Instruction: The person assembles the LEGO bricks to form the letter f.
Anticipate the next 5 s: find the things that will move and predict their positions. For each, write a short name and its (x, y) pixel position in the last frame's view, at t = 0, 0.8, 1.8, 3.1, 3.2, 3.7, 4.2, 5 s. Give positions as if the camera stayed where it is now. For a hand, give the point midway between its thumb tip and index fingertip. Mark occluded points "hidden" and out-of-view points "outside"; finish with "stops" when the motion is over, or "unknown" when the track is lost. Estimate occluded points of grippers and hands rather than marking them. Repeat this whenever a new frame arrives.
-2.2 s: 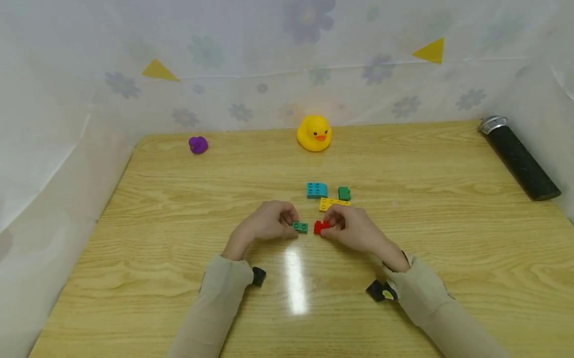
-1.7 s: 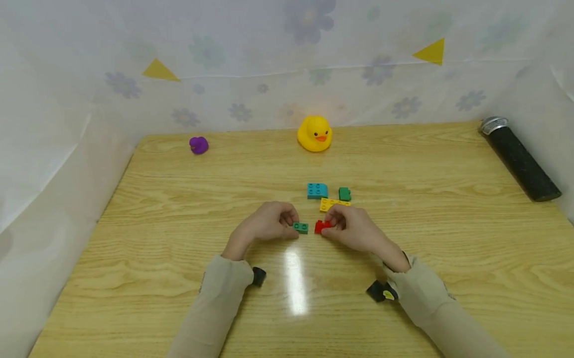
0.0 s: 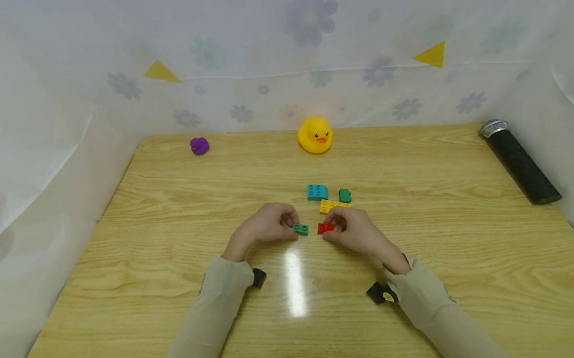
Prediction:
small green brick: (301, 229) (302, 230) (308, 232) (309, 237) (309, 237) (310, 236) (311, 237) hidden
small red brick: (326, 228) (323, 224) (318, 222) (312, 229) stops
left hand: (300, 231) (301, 232) (308, 236) (311, 238) (311, 238) (310, 238) (311, 238) (313, 233)
right hand: (328, 232) (327, 226) (322, 223) (315, 232) (315, 232) stops

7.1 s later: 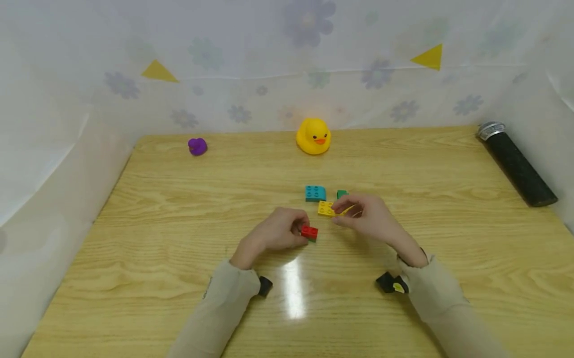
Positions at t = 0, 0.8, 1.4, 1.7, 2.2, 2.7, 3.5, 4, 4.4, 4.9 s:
small green brick: (311, 240) (312, 239) (311, 234) (312, 235) (309, 232) (307, 229) hidden hidden hidden hidden
left hand: (309, 237) (311, 237) (312, 229) (312, 230) (319, 231) (318, 229) stops
right hand: (335, 215) (349, 204) (349, 209) (349, 209) (349, 208) (349, 209) (344, 215) (339, 219) (341, 217) (332, 212)

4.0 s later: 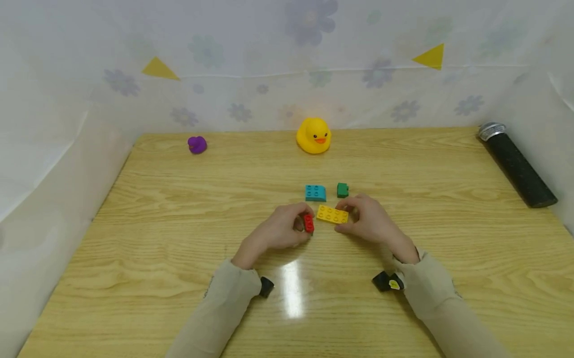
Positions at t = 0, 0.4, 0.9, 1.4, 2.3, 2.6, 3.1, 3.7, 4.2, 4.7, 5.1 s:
long yellow brick: (333, 215) (335, 212) (326, 207) (319, 216) (315, 221) stops
right hand: (340, 219) (341, 216) (333, 212) (325, 220) (322, 224) stops

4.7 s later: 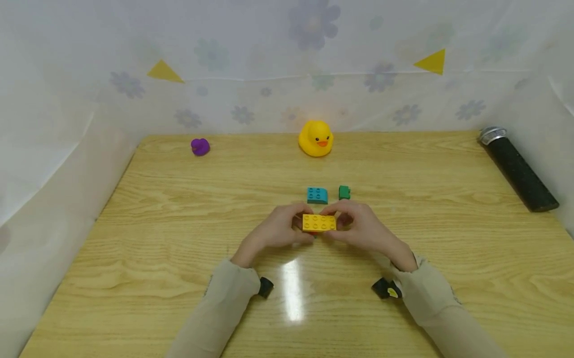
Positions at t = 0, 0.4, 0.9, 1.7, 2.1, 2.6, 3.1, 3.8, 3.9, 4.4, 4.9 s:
small green brick: (344, 192) (344, 192) (344, 192) (344, 192) (344, 191) (342, 194) (336, 199) (331, 203) (328, 205) (320, 216) (317, 220)
right hand: (327, 225) (326, 226) (326, 226) (344, 188) (345, 188) (344, 195) (338, 200) (332, 203) (330, 206) (320, 218) (315, 222)

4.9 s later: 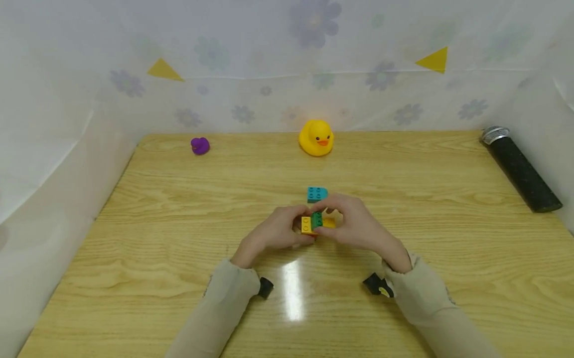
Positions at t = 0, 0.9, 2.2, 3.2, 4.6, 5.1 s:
right hand: (314, 222) (314, 224) (319, 221) (317, 223) (327, 195) (323, 196)

